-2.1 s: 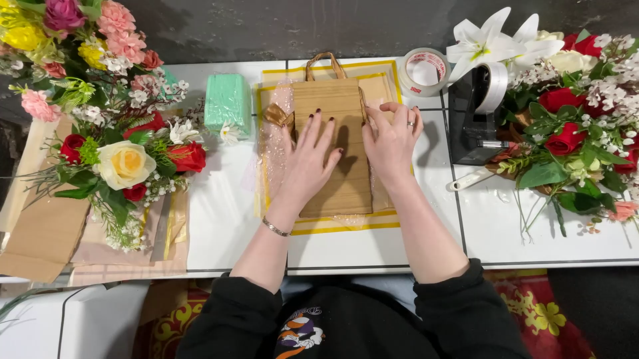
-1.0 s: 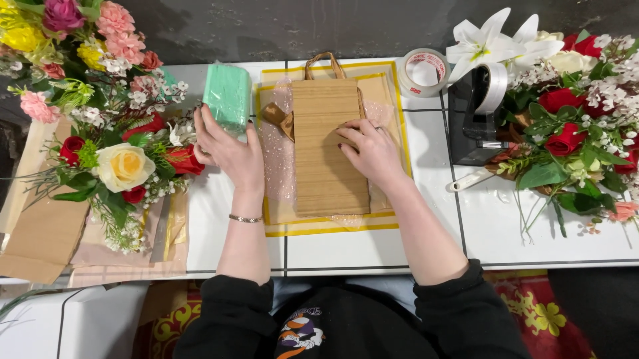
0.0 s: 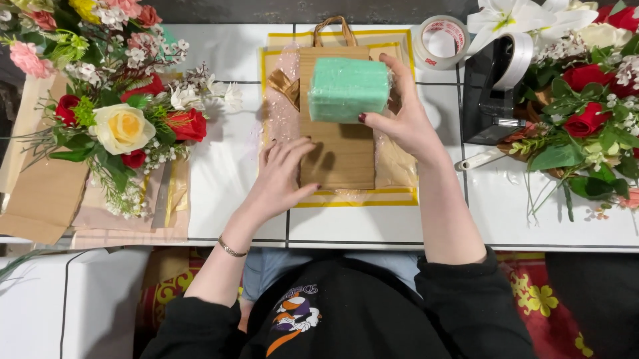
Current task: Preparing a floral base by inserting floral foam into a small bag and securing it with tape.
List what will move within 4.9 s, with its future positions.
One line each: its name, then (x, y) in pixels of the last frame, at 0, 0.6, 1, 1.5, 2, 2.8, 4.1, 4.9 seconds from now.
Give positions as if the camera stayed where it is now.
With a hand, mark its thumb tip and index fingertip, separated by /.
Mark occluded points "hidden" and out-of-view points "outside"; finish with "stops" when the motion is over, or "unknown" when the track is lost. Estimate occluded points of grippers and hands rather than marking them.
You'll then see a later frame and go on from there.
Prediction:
green floral foam block: (348, 90) (340, 127) (341, 120) (345, 123) (341, 146) (342, 149) stops
small brown paper bag: (336, 130) (335, 110) (334, 105) (332, 114) (327, 129) (326, 125) (329, 114) (323, 116)
left hand: (320, 186)/(315, 147) (304, 187)/(317, 168) (318, 186)/(325, 158) (329, 167)/(334, 165) (326, 183)/(323, 186) (332, 177)/(317, 172) (340, 185)/(327, 170) (346, 178)/(334, 142)
right hand: (364, 116)/(382, 59) (356, 153)/(360, 99) (355, 147)/(362, 92) (353, 151)/(367, 95) (359, 174)/(354, 122) (366, 163)/(355, 118) (351, 185)/(346, 143) (351, 173)/(349, 130)

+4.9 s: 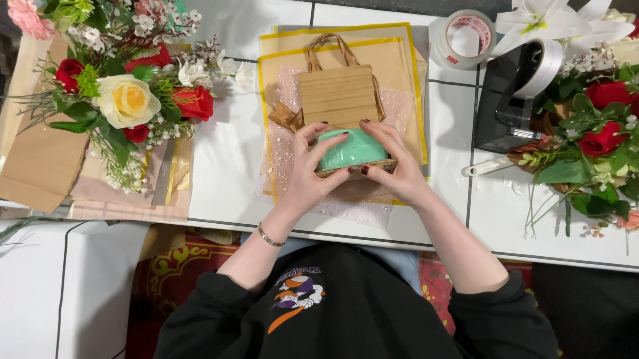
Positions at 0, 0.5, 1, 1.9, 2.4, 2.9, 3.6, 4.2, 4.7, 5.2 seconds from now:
green floral foam block: (351, 149) (350, 148) (350, 149) (349, 153) (351, 154) (348, 160) (347, 163) (342, 170) stops
small brown paper bag: (341, 113) (341, 111) (349, 113) (351, 121) (353, 128) (352, 150) stops
left hand: (354, 173)/(345, 135) (354, 166)/(335, 133) (349, 158)/(341, 133) (347, 174)/(341, 139) (349, 172)/(342, 139) (351, 171)/(327, 151) (348, 180)/(316, 136) (343, 177)/(338, 157) (342, 182)/(342, 154) (340, 180)/(340, 147)
right hand: (360, 169)/(362, 125) (356, 164)/(358, 128) (353, 168)/(361, 132) (384, 88)/(381, 73) (389, 109)/(390, 111) (363, 204)/(368, 137) (361, 189)/(370, 150) (359, 190)/(366, 158) (356, 190)/(396, 121) (354, 190)/(373, 138)

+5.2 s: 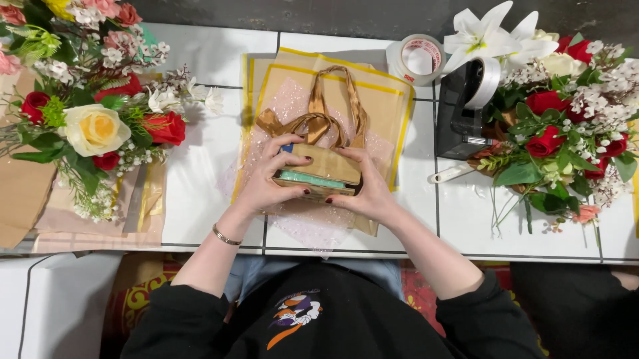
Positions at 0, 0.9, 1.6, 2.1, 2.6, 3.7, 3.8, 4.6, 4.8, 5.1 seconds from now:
small brown paper bag: (319, 169) (322, 173) (327, 174) (324, 174) (324, 171) (326, 171) (326, 171) (331, 169) stops
left hand: (310, 193)/(309, 162) (313, 194)/(306, 163) (319, 194)/(312, 172) (320, 197)/(299, 146) (318, 189)/(319, 164) (336, 191)/(324, 160) (336, 191)/(324, 160) (339, 193)/(325, 162) stops
right hand: (325, 203)/(340, 152) (335, 194)/(338, 157) (335, 197)/(355, 133) (335, 185)/(339, 158) (330, 183)/(345, 129) (336, 176)/(328, 146) (342, 173)/(330, 145) (492, 135)/(484, 121) (503, 131)/(482, 141) (526, 126)/(536, 99)

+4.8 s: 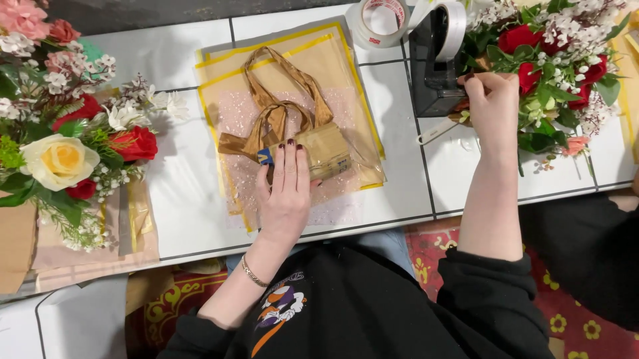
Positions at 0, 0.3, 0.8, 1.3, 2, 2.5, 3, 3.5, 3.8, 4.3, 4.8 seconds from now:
strip of clear tape: hidden hidden hidden hidden (444, 82) (453, 94) (442, 111) (444, 113) (441, 120) (434, 134) (358, 154)
right hand: (476, 82)/(458, 97) (498, 72)/(504, 42) (456, 88)/(481, 57) (480, 86)/(470, 72) (454, 85)/(449, 83) (466, 97)/(458, 101) (441, 121)/(438, 123) (444, 125)/(445, 130) (438, 130)/(439, 132) (429, 139)/(431, 142) (359, 164)/(360, 165)

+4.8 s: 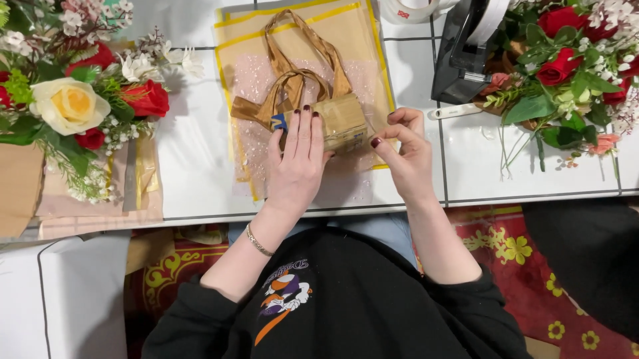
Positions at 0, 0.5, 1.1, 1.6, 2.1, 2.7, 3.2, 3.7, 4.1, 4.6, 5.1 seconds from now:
strip of clear tape: (374, 130) (357, 121) (352, 120) (348, 119) (346, 112) hidden hidden hidden hidden hidden hidden
left hand: (333, 147)/(317, 118) (333, 147)/(317, 118) (334, 148)/(317, 119) (334, 149)/(317, 119) (333, 148)/(316, 119) (333, 149)/(317, 119) (332, 149)/(316, 119) (313, 151)/(293, 104) (314, 150)/(294, 112) (309, 142)/(297, 120) (308, 142)/(296, 120)
right hand: (374, 139)/(376, 141) (352, 131)/(355, 133) (347, 129)/(353, 127) (344, 129)/(364, 117) (336, 110)/(358, 96) (341, 156)/(352, 97) (323, 152)/(318, 104) (325, 156)/(321, 102) (323, 154)/(321, 102) (323, 155)/(321, 100) (350, 110)/(332, 94)

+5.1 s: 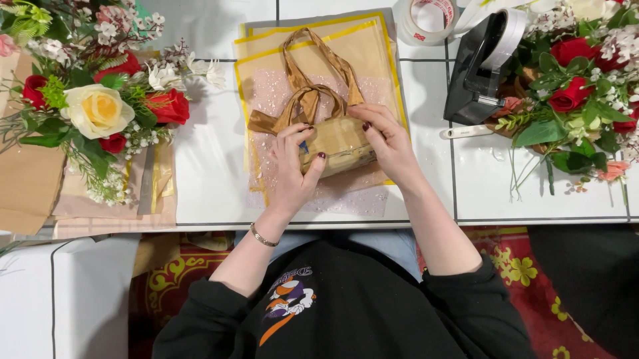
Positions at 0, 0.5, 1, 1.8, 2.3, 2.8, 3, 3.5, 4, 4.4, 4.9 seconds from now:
small brown paper bag: (337, 145) (340, 134) stops
strip of clear tape: hidden hidden (489, 87) (478, 123) (463, 137) (363, 157) (351, 158) (346, 149) (340, 146) (338, 148) (347, 146)
right hand: (366, 126)/(350, 110) (479, 99)/(478, 84) (499, 86)/(493, 90) (470, 141)/(471, 151) (454, 145)/(456, 149) (358, 164)/(359, 161) (342, 167)/(343, 164) (337, 156)/(342, 155) (333, 149)/(337, 144) (335, 147)/(342, 144) (344, 153)/(350, 158)

